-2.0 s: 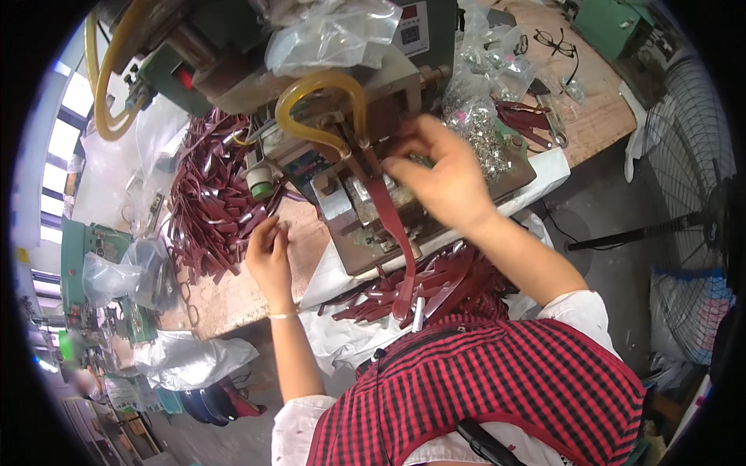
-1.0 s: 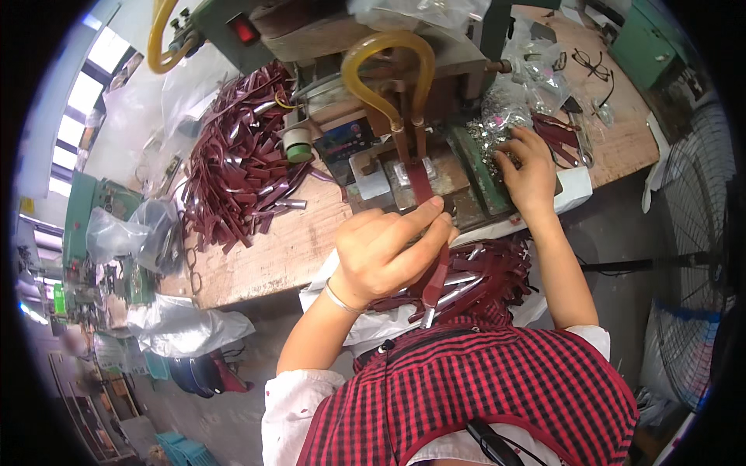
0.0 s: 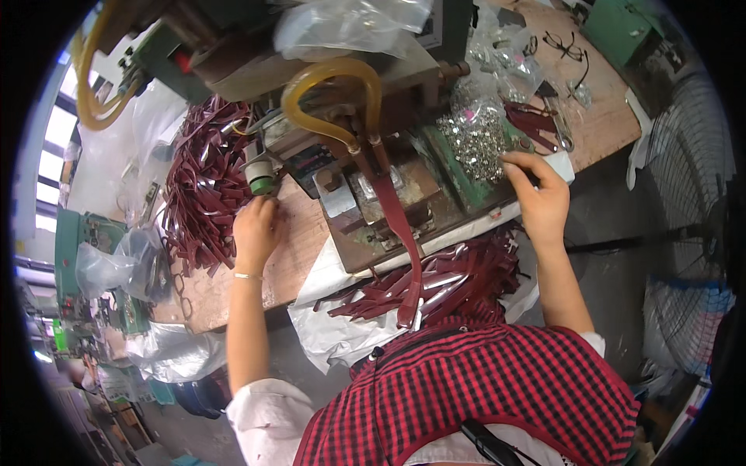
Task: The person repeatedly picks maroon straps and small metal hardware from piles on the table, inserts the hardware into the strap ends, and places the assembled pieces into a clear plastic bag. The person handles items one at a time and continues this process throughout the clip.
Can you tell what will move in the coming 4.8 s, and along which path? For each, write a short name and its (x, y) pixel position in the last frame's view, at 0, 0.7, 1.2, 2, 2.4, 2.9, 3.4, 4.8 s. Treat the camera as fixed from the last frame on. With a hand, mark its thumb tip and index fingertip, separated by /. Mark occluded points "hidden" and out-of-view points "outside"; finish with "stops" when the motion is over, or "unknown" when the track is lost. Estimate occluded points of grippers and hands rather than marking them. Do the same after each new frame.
maroon strap: hidden (224, 235) (403, 237) (407, 237) (407, 237) (407, 237) hidden hidden
maroon strap: hidden hidden hidden hidden hidden (223, 203) (400, 236) (407, 235)
left hand: (279, 216)/(275, 204) (205, 245)/(210, 229) (398, 249)/(407, 239) (225, 238)/(222, 226) (250, 220)/(246, 212) (226, 205)/(220, 201) (413, 237)/(414, 229) (241, 228)/(240, 224)
right hand: (504, 169)/(502, 159) (375, 178)/(378, 136) (480, 143)/(486, 138) (467, 134)/(463, 123) (464, 158)/(460, 146) (384, 167)/(386, 131) (465, 152)/(469, 130) (489, 167)/(486, 156)

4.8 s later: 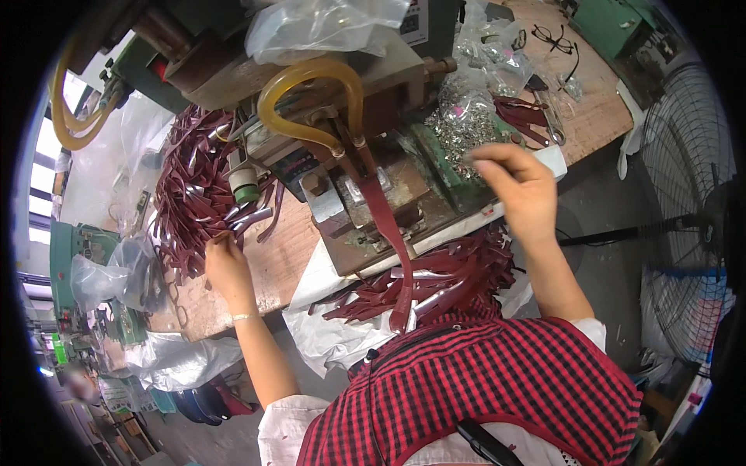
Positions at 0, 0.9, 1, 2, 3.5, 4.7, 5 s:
maroon strap: hidden (388, 234) (387, 232) (407, 228) hidden hidden hidden
maroon strap: hidden hidden hidden hidden (380, 231) (397, 235) (397, 235)
left hand: (230, 236)/(228, 232) (398, 233)/(399, 232) (398, 231)/(399, 231) (238, 227)/(235, 218) (387, 232)/(391, 222) (231, 274)/(221, 265) (256, 210)/(256, 211)
right hand: (476, 164)/(471, 152) (463, 146)/(465, 135) (466, 147)/(470, 137) (456, 123)/(451, 112) (463, 136)/(467, 129) (514, 164)/(513, 153) (388, 154)/(385, 136)

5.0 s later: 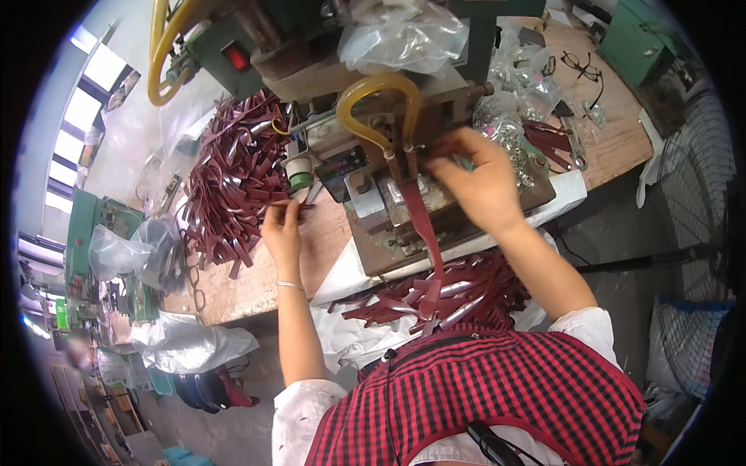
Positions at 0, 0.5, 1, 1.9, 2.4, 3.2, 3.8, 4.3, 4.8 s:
maroon strap: hidden (316, 218) (427, 238) (431, 238) (431, 238) hidden hidden hidden hidden
maroon strap: hidden hidden hidden hidden (297, 205) (427, 238) stops
left hand: (294, 204)/(293, 205) (293, 254)/(302, 238) (436, 233)/(437, 233) (297, 201)/(296, 193) (291, 214)/(290, 213) (435, 235)/(438, 233) (243, 274)/(240, 266) (290, 229)/(291, 224) (264, 221)/(259, 219)
right hand: (431, 166)/(430, 149) (419, 194)/(426, 141) (493, 169)/(497, 156) (508, 162)/(509, 152) (422, 172)/(425, 152) (497, 170)/(498, 157) (523, 158)/(522, 155) (516, 171)/(517, 161) (421, 170)/(424, 139)

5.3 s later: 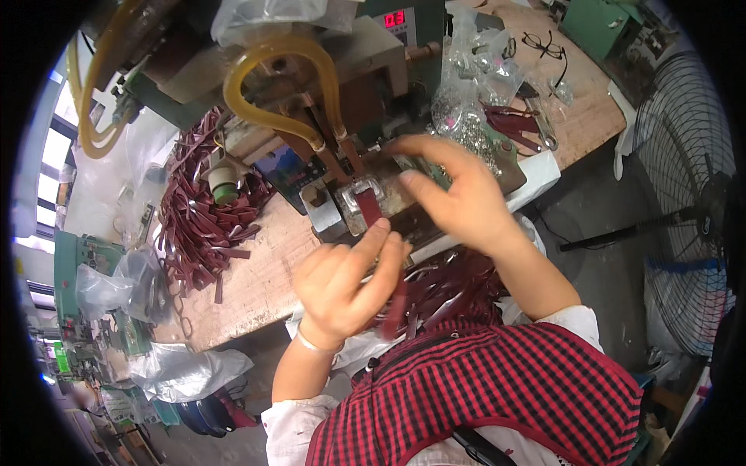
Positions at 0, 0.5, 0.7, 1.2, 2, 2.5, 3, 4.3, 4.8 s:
maroon strap: hidden hidden hidden hidden (242, 233) (388, 239) (393, 247) (393, 247) hidden
left hand: (398, 246)/(395, 243) (393, 245)/(393, 236) (371, 453)/outside (203, 239)/(198, 244) (216, 243)/(222, 230) (397, 244)/(399, 237) (332, 290)/(339, 279) (246, 222)/(243, 212) (227, 205)/(236, 194)
right hand: (410, 177)/(398, 147) (446, 157)/(443, 144) (466, 141)/(466, 136) (465, 142)/(464, 132) (362, 179)/(363, 144) (462, 158)/(463, 144) (460, 160)/(462, 152) (368, 173)/(368, 142) (363, 178)/(363, 139)

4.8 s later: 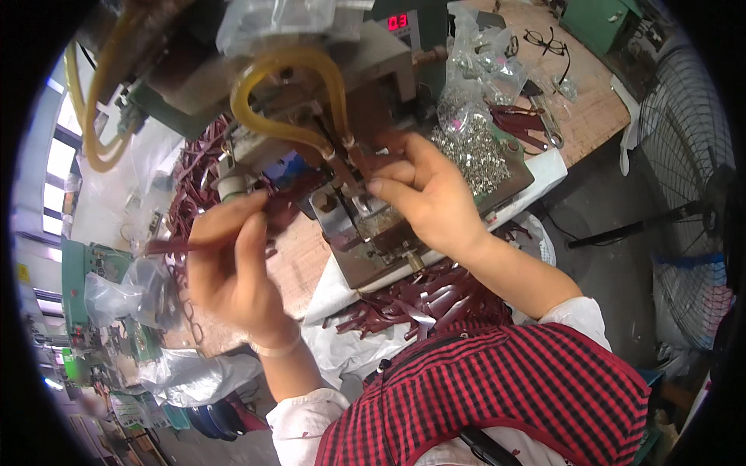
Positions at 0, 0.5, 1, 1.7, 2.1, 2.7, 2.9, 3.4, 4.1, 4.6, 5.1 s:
maroon strap: (251, 218) (397, 245) (391, 237) (397, 247) (397, 247) hidden hidden hidden hidden hidden hidden
maroon strap: hidden hidden hidden hidden hidden (246, 248) (400, 251) (396, 243) (395, 248) (395, 248) hidden
left hand: (239, 216)/(247, 205) (416, 250)/(406, 249) (430, 244)/(410, 244) (209, 232)/(207, 237) (213, 269)/(210, 267) (261, 254)/(256, 244) (410, 273)/(411, 259) (424, 260)/(422, 251) (208, 239)/(203, 250) (215, 253)/(215, 264) (216, 239)/(221, 230)
right hand: (372, 184)/(371, 145) (472, 162)/(475, 143) (495, 137)/(491, 127) (500, 141)/(499, 130) (442, 164)/(439, 144) (372, 194)/(371, 154) (452, 167)/(450, 141) (460, 170)/(453, 156) (460, 129)/(458, 118) (448, 174)/(440, 159) (370, 182)/(370, 146)

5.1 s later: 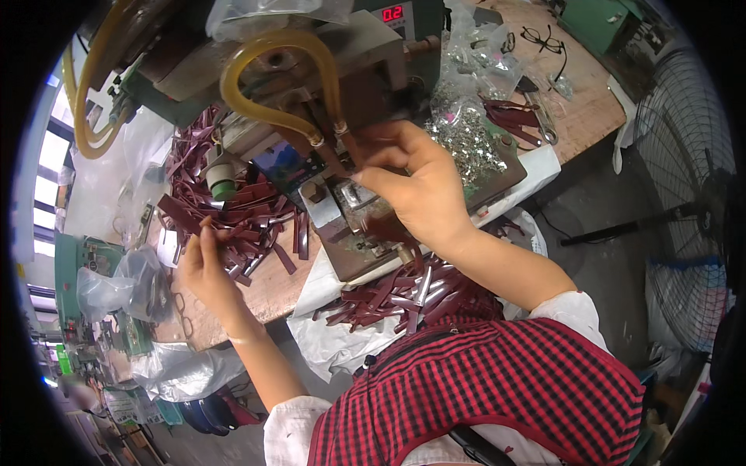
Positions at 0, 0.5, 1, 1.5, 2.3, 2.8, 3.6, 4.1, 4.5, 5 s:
maroon strap: (200, 226) (399, 233) (390, 239) (388, 239) (388, 239) (388, 239) hidden hidden hidden hidden
maroon strap: hidden hidden hidden hidden hidden (271, 274) (390, 242) (414, 227) (408, 229) (408, 229)
maroon strap: hidden hidden hidden hidden hidden hidden hidden (273, 255) (273, 255) (283, 244)
left hand: (205, 230)/(212, 221) (396, 216)/(444, 254) (388, 206)/(417, 231) (317, 244)/(329, 240) (271, 252)/(266, 256) (273, 286)/(270, 290) (391, 226)/(388, 227) (403, 221)/(395, 222) (309, 262)/(300, 257) (283, 243)/(278, 240)
right hand: (360, 172)/(361, 136) (481, 174)/(491, 157) (478, 122)/(481, 120) (504, 158)/(500, 150) (460, 172)/(454, 155) (374, 166)/(379, 134) (456, 158)/(460, 146) (468, 128)/(464, 119) (471, 133)/(467, 127) (481, 153)/(478, 143)

